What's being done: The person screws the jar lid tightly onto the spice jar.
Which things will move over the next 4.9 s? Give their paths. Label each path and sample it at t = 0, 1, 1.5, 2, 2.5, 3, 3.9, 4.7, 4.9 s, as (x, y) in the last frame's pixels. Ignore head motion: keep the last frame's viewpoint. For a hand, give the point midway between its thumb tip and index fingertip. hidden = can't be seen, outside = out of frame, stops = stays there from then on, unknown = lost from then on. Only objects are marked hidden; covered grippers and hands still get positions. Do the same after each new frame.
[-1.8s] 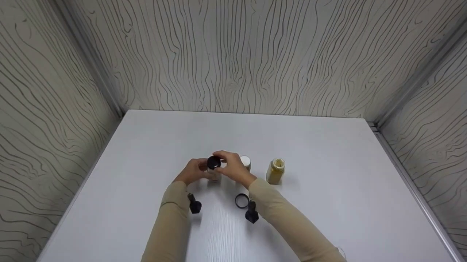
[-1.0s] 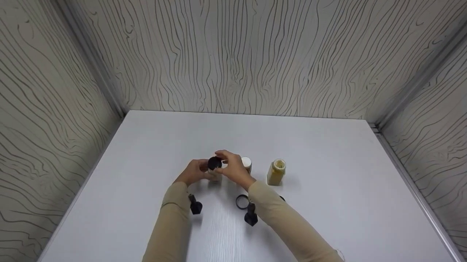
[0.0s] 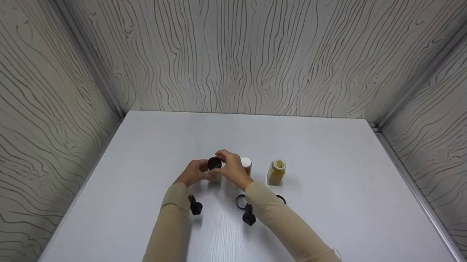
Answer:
left hand: (223, 177) (222, 177) (222, 176) (223, 176) (223, 174) (221, 170) (221, 168) (234, 176) (237, 178)
right hand: (220, 168) (219, 169) (218, 169) (219, 169) (220, 170) (225, 172) (228, 180) (236, 189) (238, 191)

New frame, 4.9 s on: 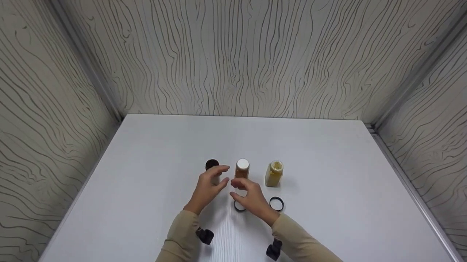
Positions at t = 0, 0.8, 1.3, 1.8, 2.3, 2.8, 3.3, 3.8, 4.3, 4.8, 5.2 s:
left hand: (235, 180) (241, 183) (242, 180) (243, 176) (246, 173) (247, 174) stops
right hand: (236, 193) (240, 201) (243, 205) (243, 207) stops

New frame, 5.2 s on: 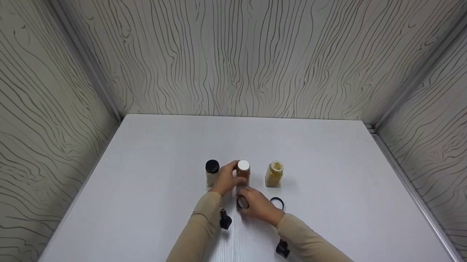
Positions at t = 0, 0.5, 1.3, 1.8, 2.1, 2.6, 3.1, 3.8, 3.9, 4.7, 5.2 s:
black jar lid: (242, 202) (243, 201) (246, 200) (245, 201) (246, 201) (247, 198) (247, 194) (248, 184) (248, 182) (248, 172) (251, 163)
right hand: (245, 209) (244, 208) (248, 206) (249, 208) (250, 207) (250, 205) (251, 200) (252, 191) (252, 190) (252, 177) (255, 168)

